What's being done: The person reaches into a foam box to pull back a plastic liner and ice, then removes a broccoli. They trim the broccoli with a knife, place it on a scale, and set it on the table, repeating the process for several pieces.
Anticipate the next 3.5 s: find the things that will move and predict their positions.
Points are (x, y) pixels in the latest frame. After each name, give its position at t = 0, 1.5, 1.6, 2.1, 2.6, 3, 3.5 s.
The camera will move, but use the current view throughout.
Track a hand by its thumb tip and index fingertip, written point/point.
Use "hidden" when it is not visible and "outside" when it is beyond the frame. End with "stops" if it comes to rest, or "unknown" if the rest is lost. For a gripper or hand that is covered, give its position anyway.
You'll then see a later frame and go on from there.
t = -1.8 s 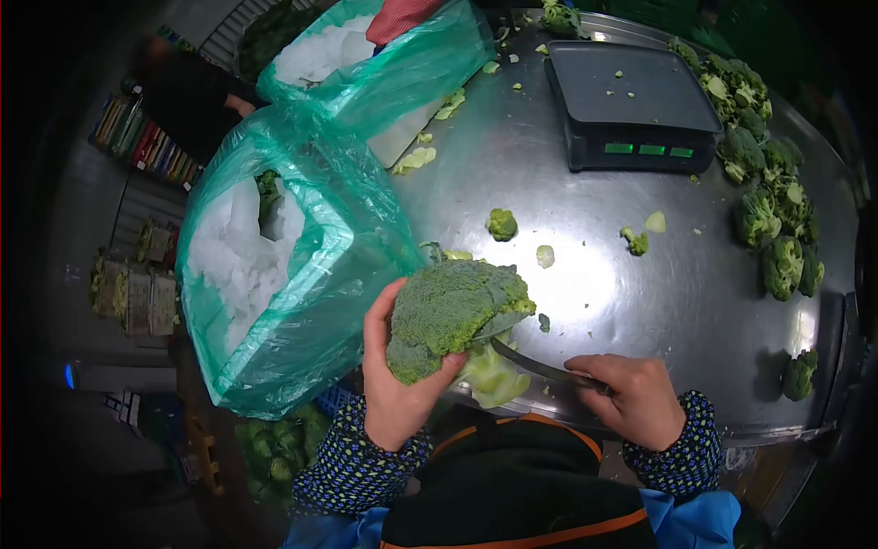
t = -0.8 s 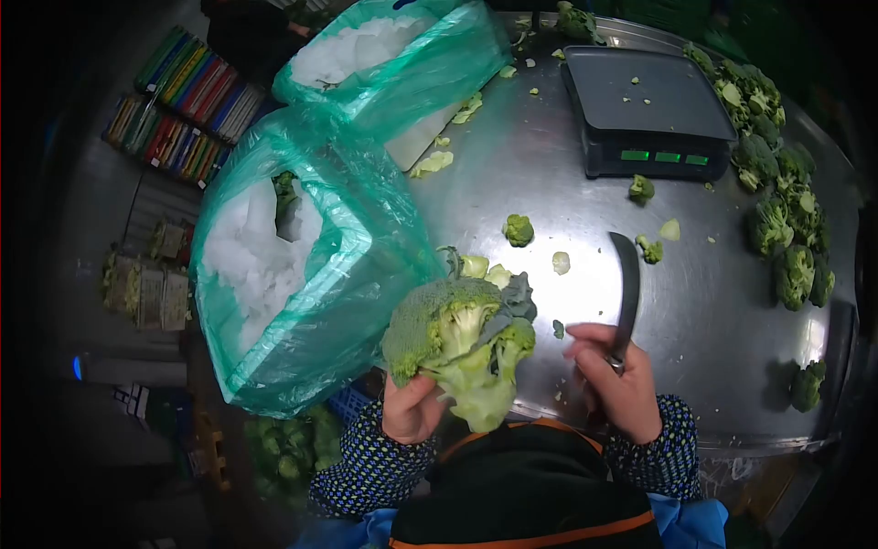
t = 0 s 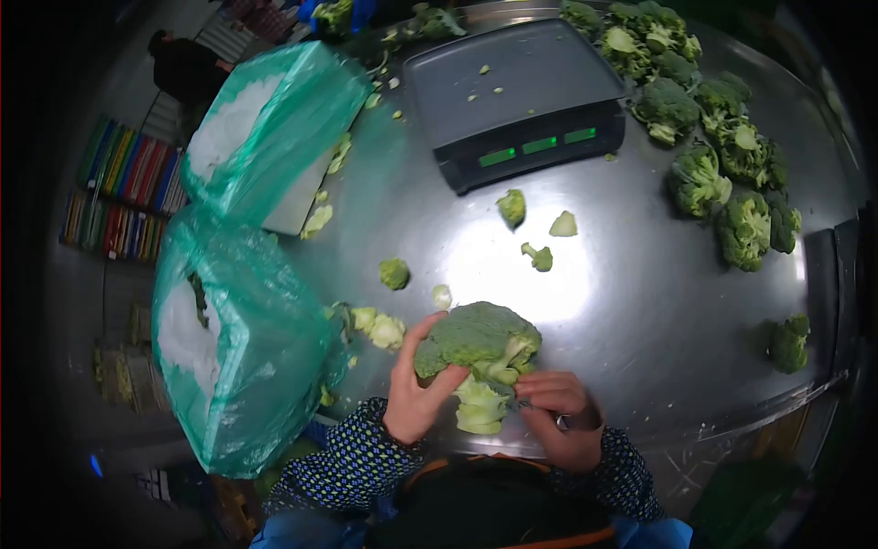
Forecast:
curved knife with red handle: (560, 419) hidden (554, 464) (562, 385) (561, 341) (565, 312) (594, 342)
broccoli head with trimmed stalk: (480, 354) (455, 81) stops
round broccoli floret: (394, 273) (394, 273) (394, 273) (394, 273) (394, 273) (393, 284) (450, 312)
oblong broccoli floret: (512, 207) (358, 255) (369, 257) (386, 280) (545, 334) (531, 304) (489, 306)
small broccoli floret: (539, 257) (539, 257) (539, 257) (539, 257) (539, 257) (401, 303) (444, 357)
pale broccoli stalk piece: (387, 331) (387, 331) (387, 331) (387, 331) (342, 314) (342, 333) (342, 333)
left hand: (464, 367)/(444, 320) (357, 262)/(331, 241) (389, 265)/(366, 237) (351, 279)/(367, 267) (386, 342)/(369, 310) (419, 317)/(409, 292) (458, 239)/(436, 192)
right hand: (529, 408)/(534, 403) (539, 501)/(546, 487) (552, 498)/(561, 490) (533, 419)/(536, 408) (564, 327)/(534, 328) (559, 293)/(527, 295) (563, 378)/(561, 382)

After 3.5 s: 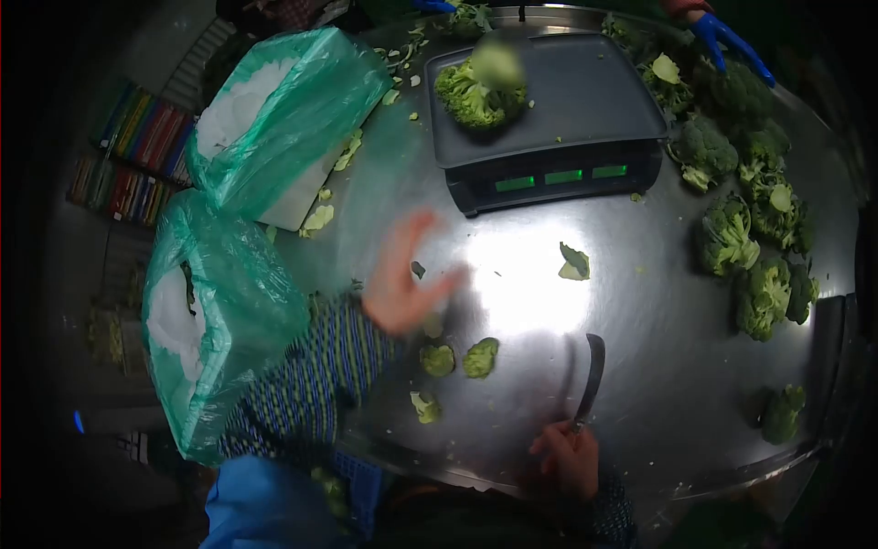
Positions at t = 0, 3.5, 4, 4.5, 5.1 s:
curved knife with red handle: (586, 401) hidden hidden (350, 394) (326, 424)
large round broccoli head: hidden hidden hidden (172, 321) (143, 331)

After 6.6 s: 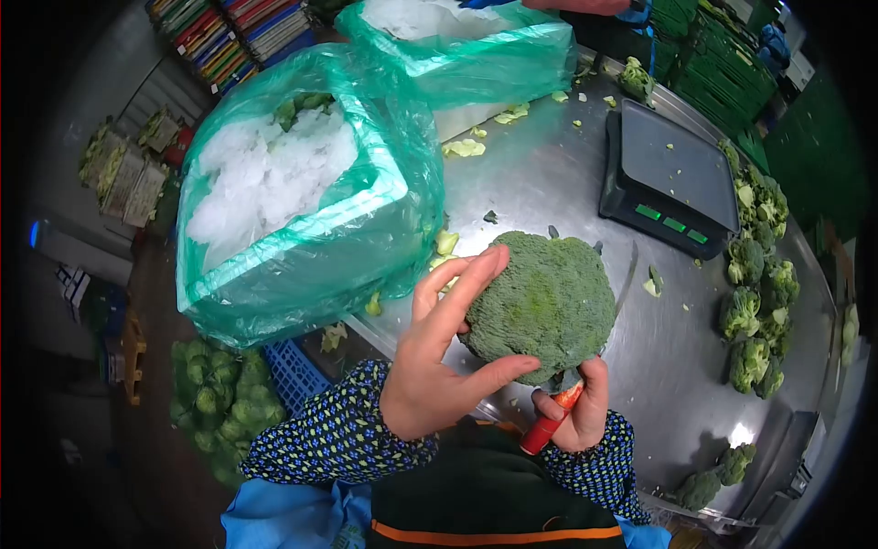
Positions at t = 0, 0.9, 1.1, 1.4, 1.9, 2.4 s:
curved knife with red handle: (583, 380) (564, 418) (566, 414) (616, 361) (590, 395) (638, 333)
large round broccoli head: (539, 306) (532, 340) (547, 340) (548, 326) (456, 351) (485, 348)
left hand: (523, 365)/(495, 254) (495, 355)/(493, 275) (492, 329)/(514, 286) (476, 366)/(468, 261) (438, 377)/(412, 292) (480, 366)/(457, 294)
right hand: (584, 350)/(563, 328) (600, 346)/(548, 337) (602, 334)/(545, 328) (580, 375)/(566, 336) (558, 397)/(578, 353) (612, 344)/(608, 336)

